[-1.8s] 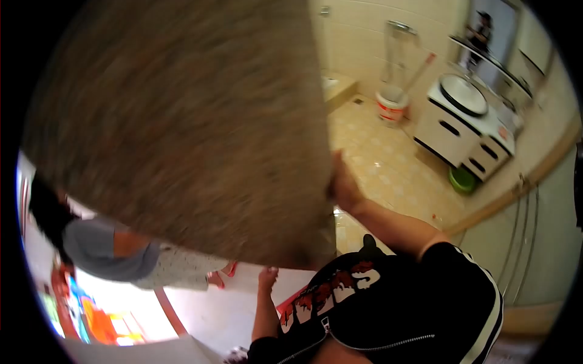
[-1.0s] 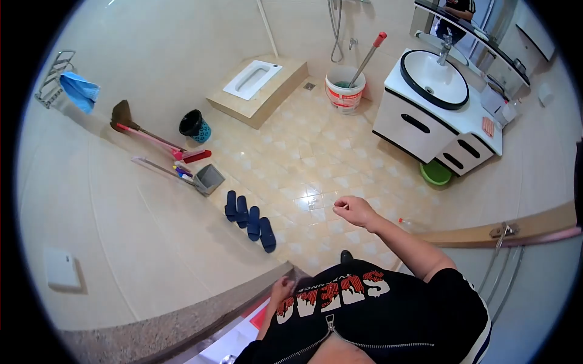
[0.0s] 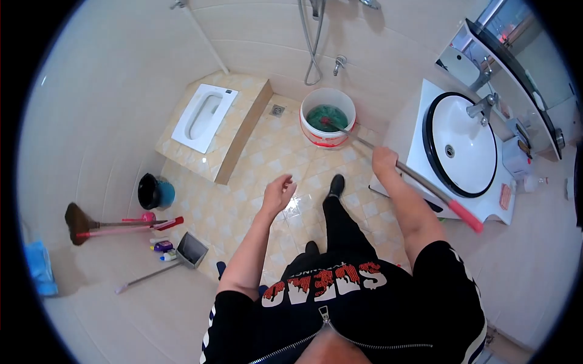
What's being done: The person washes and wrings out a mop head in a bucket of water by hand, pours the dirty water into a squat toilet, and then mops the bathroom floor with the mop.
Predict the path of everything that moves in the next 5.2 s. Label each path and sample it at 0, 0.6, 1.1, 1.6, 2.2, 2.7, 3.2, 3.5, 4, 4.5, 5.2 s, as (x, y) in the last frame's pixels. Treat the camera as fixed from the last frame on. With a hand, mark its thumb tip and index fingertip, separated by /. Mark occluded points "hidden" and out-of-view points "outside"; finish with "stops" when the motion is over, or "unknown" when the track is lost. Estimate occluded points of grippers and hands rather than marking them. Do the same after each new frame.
mop with green cloth head and metal handle: (348, 134) (338, 121) (311, 100) (328, 123) (330, 113) (332, 108) (331, 124) (327, 122) (330, 116) stops
left hand: (294, 185)/(291, 178) (349, 73)/(354, 65) (330, 69)/(331, 68) (302, 106)/(302, 105) (313, 115)/(317, 123) (322, 113)/(324, 115) (320, 114)/(314, 116) (318, 122)/(319, 128) (320, 119)/(323, 121) (318, 113)/(315, 118) (317, 113)/(319, 119)
right hand: (378, 157)/(378, 158) (353, 148)/(359, 147) (333, 132)/(340, 137) (324, 122)/(326, 124) (327, 105)/(331, 107) (331, 106)/(332, 112) (332, 137)/(334, 139) (326, 121)/(328, 120) (322, 102)/(328, 106) (330, 122)/(331, 121) (327, 112)/(330, 107)

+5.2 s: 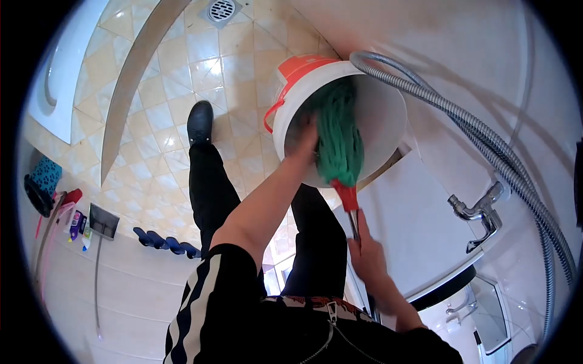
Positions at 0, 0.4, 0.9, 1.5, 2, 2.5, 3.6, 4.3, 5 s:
mop with green cloth head and metal handle: (344, 187) (351, 133) (327, 110) (356, 194) (343, 113) (335, 113) (345, 142) (329, 135) (345, 160)
left hand: (319, 115)/(316, 110) (324, 120)/(318, 113) (315, 127)/(302, 112) (319, 130)/(327, 129) (337, 118)/(323, 104) (317, 122)/(299, 112) (333, 115)/(325, 112) (311, 131)/(302, 135) (327, 120)/(331, 121)
right hand: (351, 239)/(364, 209) (355, 178)/(367, 152) (313, 122)/(320, 109) (364, 254)/(353, 234) (345, 138)/(337, 147) (336, 125)/(342, 110) (348, 156)/(342, 154) (335, 151)/(333, 160) (356, 184)/(340, 189)

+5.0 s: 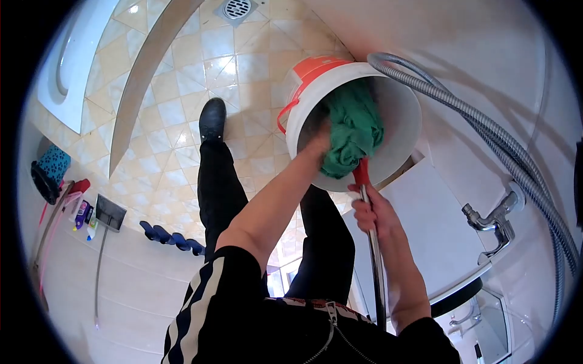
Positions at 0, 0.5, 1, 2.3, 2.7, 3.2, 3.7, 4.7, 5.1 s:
mop with green cloth head and metal handle: (358, 162) (339, 112) (356, 161) (363, 189) (349, 181) (351, 186) (357, 212) (353, 204) (353, 198)
left hand: (341, 121)/(346, 122) (347, 114)/(322, 100) (339, 128)/(349, 133) (355, 148)/(365, 151) (349, 139)/(352, 135) (341, 134)/(349, 132) (366, 172)/(379, 173) (359, 166)/(363, 162) (354, 153)/(358, 153)
right hand: (368, 188)/(351, 192) (338, 125)/(339, 116) (365, 189)/(358, 182) (389, 132)/(375, 118) (345, 126)/(364, 103) (354, 135)/(380, 110) (395, 159)/(368, 139) (354, 133)/(364, 112) (353, 125)/(361, 112)

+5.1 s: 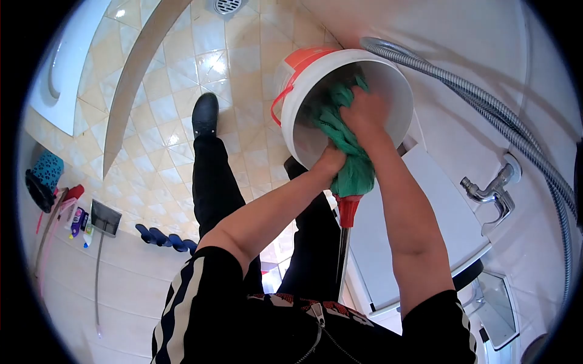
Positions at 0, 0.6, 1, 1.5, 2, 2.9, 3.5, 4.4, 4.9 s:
mop with green cloth head and metal handle: (352, 180) (339, 193) (348, 209) (344, 208) (340, 207) (352, 198) (355, 207) (342, 195) (347, 202)
left hand: (350, 135)/(354, 136) (357, 140)/(361, 142) (358, 151)/(370, 158) (369, 167)/(367, 164) (361, 161)/(351, 165) (335, 133)/(360, 148) (365, 162)/(373, 173) (347, 153)/(346, 161) (352, 167)/(351, 160)
right hand: (348, 108)/(355, 96) (383, 107)/(372, 96) (381, 137)/(353, 124) (348, 145)/(343, 108) (337, 134)/(338, 124) (381, 120)/(382, 104) (366, 121)/(369, 97) (321, 124)/(324, 115) (317, 138)/(316, 123)

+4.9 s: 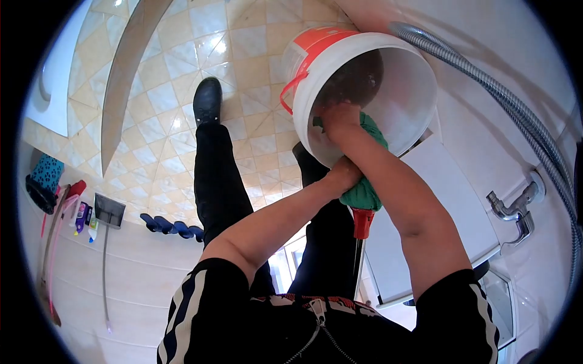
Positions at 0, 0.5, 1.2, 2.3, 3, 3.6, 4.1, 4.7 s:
mop with green cloth head and metal handle: (362, 198) (362, 199) (367, 199) (385, 269) (337, 255) (311, 230) (265, 311) (199, 335)
white plastic bucket with red label and handle: (362, 98) (362, 98) (362, 98) (352, 93) (331, 97) (39, 195) hidden hidden
left hand: (370, 161)/(367, 152) (366, 165)/(372, 154) (376, 165)/(368, 162) (314, 135)/(297, 125) (295, 135)/(272, 115) unknown
right hand: (331, 127)/(330, 110) (331, 130)/(330, 124) (364, 89)/(367, 103) (346, 318)/(347, 325) (304, 307)/(307, 304) (298, 281)/(303, 287) (272, 345)/(284, 349) outside

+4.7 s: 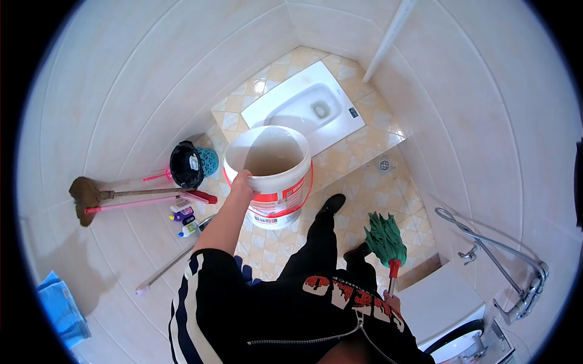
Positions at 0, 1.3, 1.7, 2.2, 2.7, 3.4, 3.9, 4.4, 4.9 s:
mop with green cloth head and metal handle: (393, 255) (395, 261) (396, 261) (402, 261) (406, 252) (407, 221) (395, 226) (398, 235) (403, 234)
white plastic bucket with red label and handle: (269, 175) (279, 168) (280, 167) (278, 175) (273, 173) (251, 129) (256, 120) (258, 123) (264, 127)
left hand: (250, 172)/(249, 172) (265, 141)/(258, 149) (267, 139)/(259, 146) (262, 162)/(255, 166) (249, 168)/(252, 172) (233, 114)/(229, 120) (248, 90)/(239, 98) (243, 105)/(238, 110) (251, 114)/(245, 116)
right hand: (385, 290)/(388, 299) (385, 294)/(384, 302) (384, 294)/(384, 303) (391, 291)/(391, 298) (397, 281)/(396, 290) (400, 256)/(400, 266) (388, 264)/(388, 273) stops

